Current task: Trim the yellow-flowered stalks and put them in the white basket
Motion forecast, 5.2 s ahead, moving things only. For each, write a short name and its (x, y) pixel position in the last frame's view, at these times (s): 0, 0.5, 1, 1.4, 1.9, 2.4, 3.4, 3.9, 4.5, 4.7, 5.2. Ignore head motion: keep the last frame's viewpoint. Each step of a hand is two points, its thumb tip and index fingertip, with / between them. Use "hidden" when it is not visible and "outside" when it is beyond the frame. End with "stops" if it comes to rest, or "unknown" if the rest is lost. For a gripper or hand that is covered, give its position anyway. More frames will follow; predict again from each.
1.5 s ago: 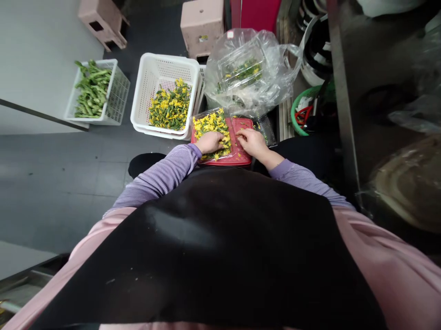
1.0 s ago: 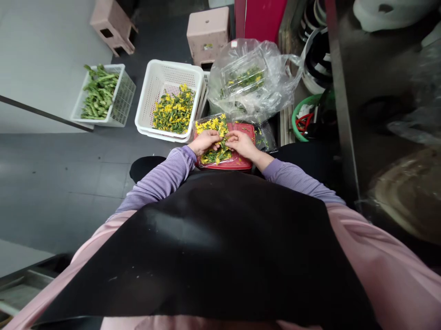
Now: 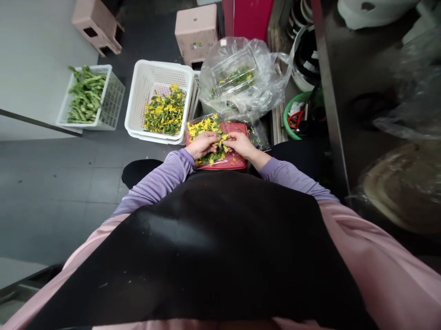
bunch of yellow-flowered stalks: (222, 140) (225, 138) (230, 135) (230, 131) (230, 134) (236, 133) (236, 133) (236, 133) (239, 133) (243, 130) (246, 134)
left hand: (225, 139)/(217, 139) (227, 143)/(225, 140) (234, 136)/(230, 136) (232, 131)/(232, 128) (232, 133)/(234, 130) (238, 137)/(237, 138) (235, 135)/(237, 139) (237, 134)/(236, 137) (237, 133)/(240, 136) (241, 135)/(241, 136) (234, 126)/(236, 126)
right hand: (218, 144)/(225, 142) (223, 140)/(227, 136) (227, 134)/(232, 133) (234, 131)/(237, 133) (234, 133)/(235, 134) (234, 140)/(236, 138) (237, 132)/(240, 132) (235, 131)/(238, 128) (234, 129)/(238, 128) (234, 124)/(243, 125) (241, 125)/(248, 126)

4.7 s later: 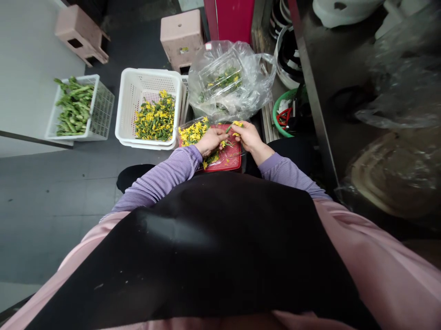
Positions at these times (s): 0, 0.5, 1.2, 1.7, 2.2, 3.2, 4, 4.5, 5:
bunch of yellow-flowered stalks: (234, 131) (237, 135) (229, 143) (234, 130) (234, 131) (260, 119) (228, 138) (236, 130) (243, 128)
left hand: (232, 136)/(232, 138) (224, 128)/(227, 128) (232, 132)/(233, 131) (231, 133)/(228, 139) (229, 138)/(229, 139) (228, 133)/(225, 135) (224, 134)/(220, 137) (227, 134)/(224, 136) (215, 155)/(215, 159)
right hand: (225, 126)/(234, 127) (231, 127)/(238, 127) (219, 142)/(226, 139) (225, 128)/(235, 126) (224, 127)/(235, 128) (249, 103)/(254, 112) (216, 139)/(223, 137) (228, 133)/(233, 131) (230, 124)/(238, 123)

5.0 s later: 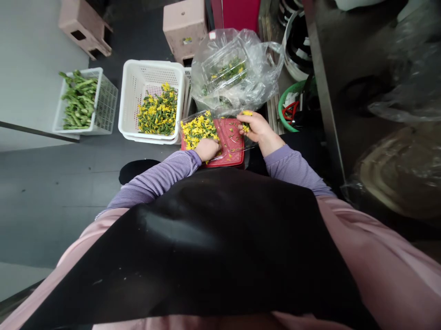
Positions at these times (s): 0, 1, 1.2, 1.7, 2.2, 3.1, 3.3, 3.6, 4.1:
bunch of yellow-flowered stalks: (245, 122) (248, 122) (246, 125) (242, 134) (230, 133) (240, 127) (237, 128) stops
left hand: (217, 150)/(217, 154) (228, 133)/(226, 141) (222, 151)/(221, 157) (217, 154)/(218, 160) (218, 129)/(215, 128) (227, 132)/(225, 134) (232, 131)/(229, 134) stops

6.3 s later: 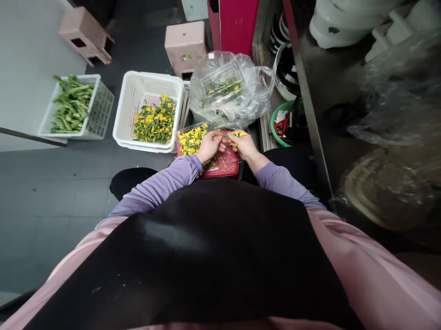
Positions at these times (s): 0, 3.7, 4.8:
bunch of yellow-flowered stalks: (237, 138) (232, 146) (231, 140)
left hand: (223, 137)/(224, 136) (208, 139)/(207, 136) (223, 138)/(221, 141)
right hand: (223, 133)/(231, 135) (215, 142)/(223, 143) (219, 142)/(227, 143)

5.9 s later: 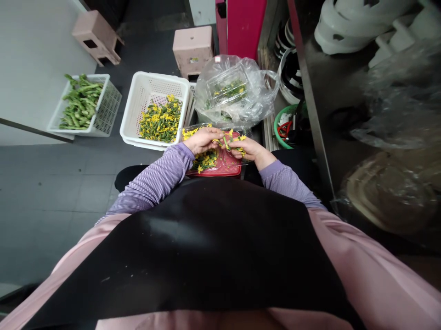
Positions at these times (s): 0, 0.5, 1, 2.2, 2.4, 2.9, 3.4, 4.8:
bunch of yellow-flowered stalks: (240, 145) (236, 140) (233, 142) (245, 135) (240, 140) (244, 137) (241, 143) (238, 138)
left hand: (227, 136)/(224, 137) (227, 140)/(224, 140) (226, 138)/(227, 136) (228, 136)/(234, 137) (226, 132)/(234, 132) (232, 134)/(228, 136) (228, 141)/(230, 139) (227, 140)/(226, 141)
right hand: (225, 145)/(226, 145) (224, 145)/(228, 148) (223, 146)/(223, 144) (232, 129)/(239, 132) (224, 137)/(228, 137) (229, 138)/(235, 136) (230, 148)/(233, 144) (225, 137)/(228, 137)

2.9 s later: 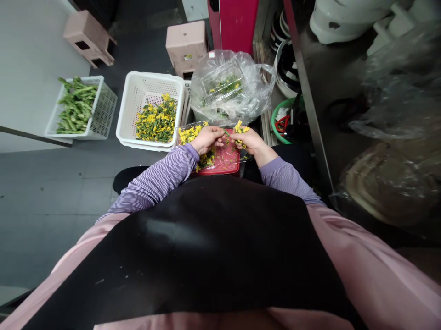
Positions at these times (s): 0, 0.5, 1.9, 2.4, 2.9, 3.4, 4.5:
bunch of yellow-flowered stalks: (240, 135) (238, 140) (235, 136) (236, 134) (238, 136) (230, 137) (242, 132)
left hand: (228, 132)/(224, 134) (224, 139)/(226, 137) (224, 138)/(223, 139) (228, 139)/(226, 141) (232, 138)/(228, 144) (229, 127)/(232, 139) (207, 151)/(209, 154)
right hand: (225, 136)/(231, 134) (227, 146)/(229, 142) (222, 135)/(224, 135) (224, 131)/(228, 132) (227, 127)/(234, 131) (219, 142)/(223, 138) (231, 126)/(234, 127)

